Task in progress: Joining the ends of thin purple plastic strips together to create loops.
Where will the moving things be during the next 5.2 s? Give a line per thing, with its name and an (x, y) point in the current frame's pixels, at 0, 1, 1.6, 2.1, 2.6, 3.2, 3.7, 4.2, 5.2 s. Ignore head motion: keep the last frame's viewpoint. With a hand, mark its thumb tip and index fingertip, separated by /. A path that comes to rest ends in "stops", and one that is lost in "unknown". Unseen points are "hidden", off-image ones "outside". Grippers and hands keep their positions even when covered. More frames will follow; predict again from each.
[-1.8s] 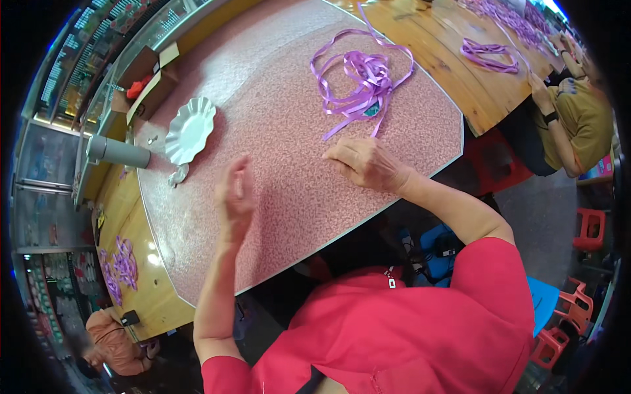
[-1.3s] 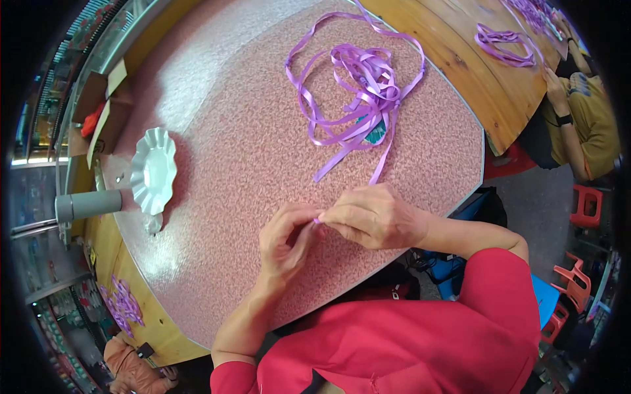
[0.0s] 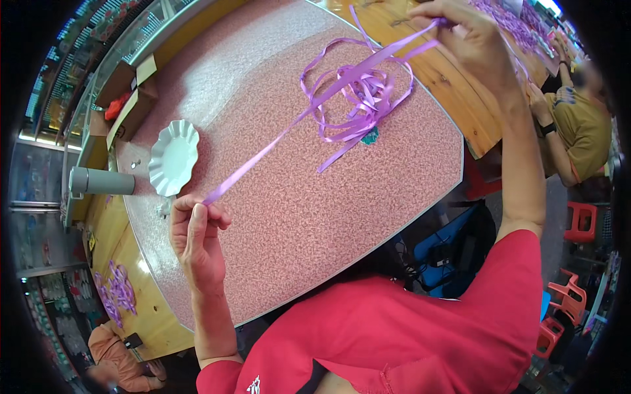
thin purple strip: (330, 91) (321, 162) (328, 159) (348, 144) (345, 148) (343, 148) (343, 150) (341, 151) (332, 157)
left hand: (199, 205)/(202, 201) (232, 202)/(236, 201) (226, 183)/(224, 181) (213, 162)/(206, 150) (249, 177)/(245, 173) (232, 193)/(234, 191) (218, 196)/(220, 192) (250, 190)/(245, 186) (232, 180)/(237, 178)
right hand: (434, 26)/(420, 12) (249, 201)/(236, 185) (254, 190)/(252, 185) (257, 162)/(261, 160) (255, 171)/(257, 167) (254, 179)/(254, 174) (249, 174)/(250, 171) (247, 174)/(258, 182) (251, 185)/(244, 180)

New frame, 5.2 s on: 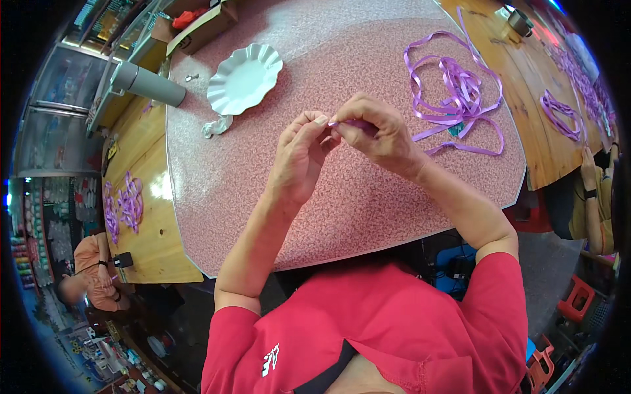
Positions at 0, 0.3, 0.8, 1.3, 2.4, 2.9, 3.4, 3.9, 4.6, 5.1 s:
left hand: (320, 117)/(325, 116) (318, 123)/(324, 116) (327, 124)/(326, 119) (337, 122)/(336, 118) (330, 124)/(327, 123) (329, 125)/(328, 126) (335, 128)/(333, 128) (331, 124)/(332, 123) (339, 127)/(337, 122) (339, 124)/(339, 123)
right hand: (340, 129)/(336, 120) (341, 129)/(336, 122) (342, 126)/(341, 124) (345, 118)/(344, 119) (341, 131)/(340, 122) (342, 126)/(337, 118) (345, 128)/(343, 122) (344, 121)/(342, 120) (347, 120)/(348, 122) (352, 123)/(348, 117)

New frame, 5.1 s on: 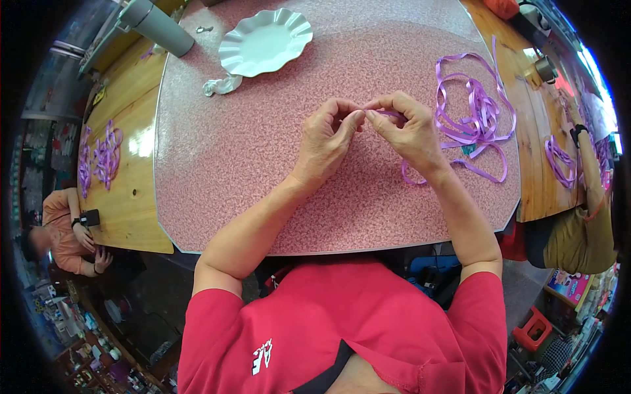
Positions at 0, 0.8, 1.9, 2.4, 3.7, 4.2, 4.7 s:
thin purple strip: (450, 146) (452, 146) (422, 145) (409, 145) (413, 152) stops
left hand: (360, 113)/(358, 112) (353, 131)/(350, 123) (315, 156)/(320, 153) (300, 150)/(301, 153) (304, 145)/(305, 145) (303, 139)/(306, 144) (320, 152)/(317, 137)
right hand: (374, 115)/(371, 109) (361, 124)/(360, 124) (552, 137)/(544, 130) (494, 113)/(499, 96) (319, 156)/(317, 136) (325, 150)/(323, 139) (329, 146)/(328, 139)

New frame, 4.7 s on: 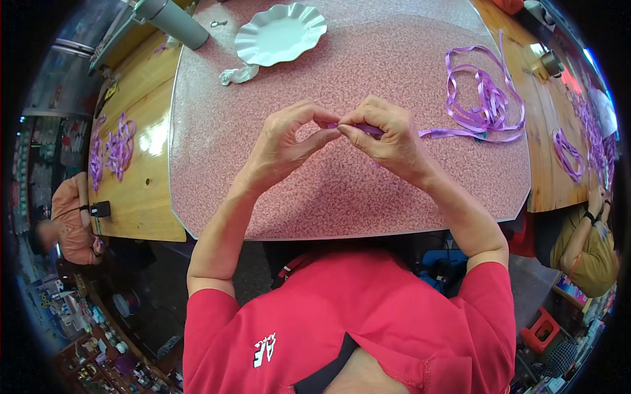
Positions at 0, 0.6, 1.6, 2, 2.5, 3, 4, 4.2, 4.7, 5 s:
thin purple strip: (430, 132) (443, 132) (445, 137) (443, 137) (441, 136) (441, 136) (444, 136) stops
left hand: (337, 135)/(334, 121) (316, 128)/(320, 127) (342, 124)/(344, 118) (345, 122)/(342, 114) (328, 104)/(338, 107) (340, 118)/(339, 105) (347, 112)/(348, 104) (349, 112)/(350, 99) (346, 109)/(346, 101) (344, 109)/(345, 100)
right hand: (346, 130)/(345, 123) (353, 119)/(350, 116) (351, 108)/(351, 122) (356, 108)/(353, 112) (356, 119)/(351, 111) (355, 120)/(351, 112) (359, 105)/(355, 111) stops

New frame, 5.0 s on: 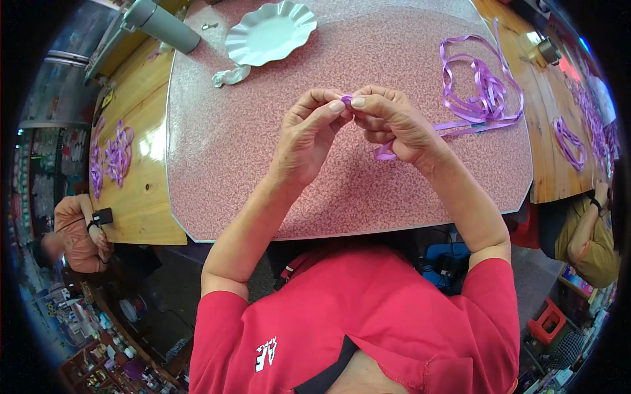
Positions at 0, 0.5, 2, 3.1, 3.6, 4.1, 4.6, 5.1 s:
left hand: (336, 105)/(337, 95) (347, 107)/(341, 95) (346, 105)/(345, 102) (341, 102)/(342, 94) (341, 101)/(342, 99) (344, 103)/(346, 105) (342, 101)/(344, 101) (343, 104)/(338, 98)
right hand: (355, 100)/(352, 106) (362, 88)/(355, 89) (359, 93)/(351, 94) (354, 103)/(355, 98) (355, 101)/(356, 98) (357, 103)/(354, 107) (354, 102)/(350, 104) (354, 97)/(349, 97)

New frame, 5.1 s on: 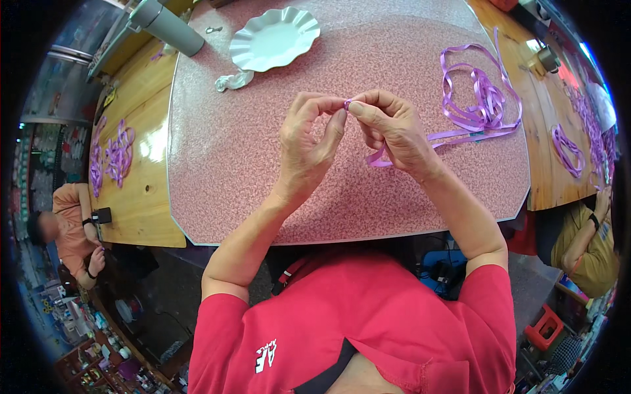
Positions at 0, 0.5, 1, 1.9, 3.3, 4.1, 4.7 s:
right hand: (356, 106)/(351, 106) (351, 112)/(345, 112) (360, 102)/(357, 111) (355, 107)/(355, 114) (353, 118)/(351, 115) stops

